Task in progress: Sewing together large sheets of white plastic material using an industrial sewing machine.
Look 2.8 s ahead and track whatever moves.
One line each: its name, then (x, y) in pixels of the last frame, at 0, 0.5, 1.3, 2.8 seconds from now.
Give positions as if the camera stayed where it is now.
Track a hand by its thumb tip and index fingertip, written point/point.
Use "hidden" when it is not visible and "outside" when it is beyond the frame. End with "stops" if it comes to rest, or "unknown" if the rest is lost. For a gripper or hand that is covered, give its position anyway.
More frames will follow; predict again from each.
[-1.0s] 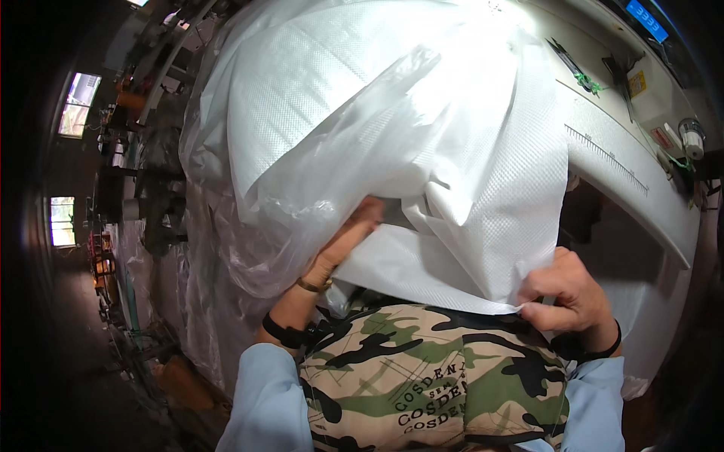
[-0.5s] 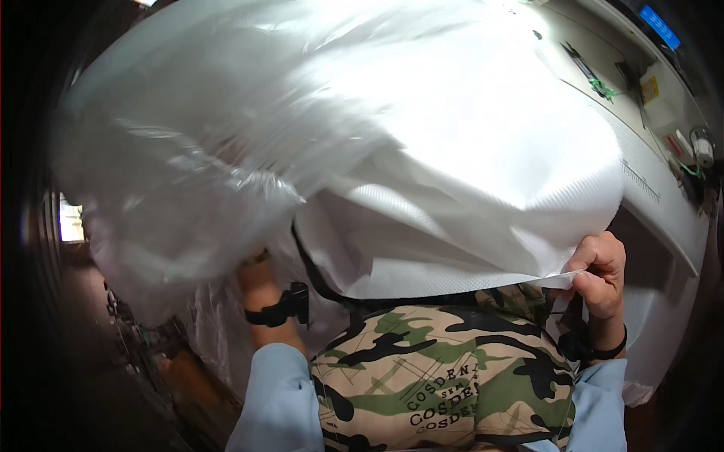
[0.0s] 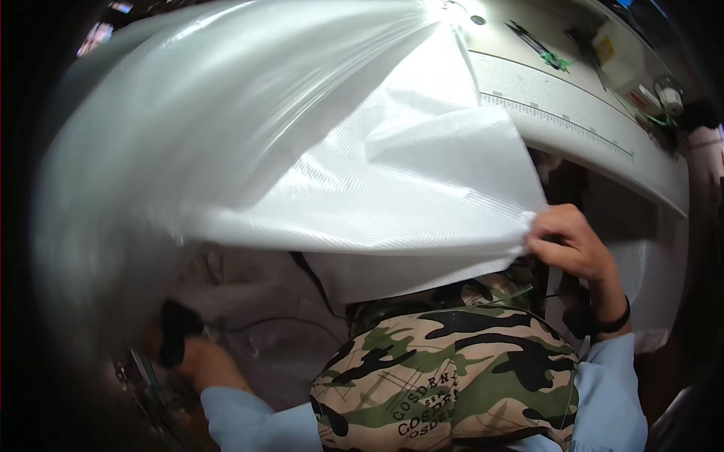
white woven plastic panel: (430, 186) (431, 179) (451, 174) (451, 174)
large rounded white plastic sheet: (181, 113) (221, 94) (265, 159) (260, 121)
clear plastic film: (170, 181) (252, 203) (353, 208) (373, 186)
left hand: (203, 228)/(198, 225) (232, 250)/(224, 242) (431, 321)/(458, 290) (325, 158)/(343, 117)
right hand: (534, 248)/(536, 249) (491, 247)/(504, 235) (415, 168)/(403, 143) (413, 171)/(412, 180)

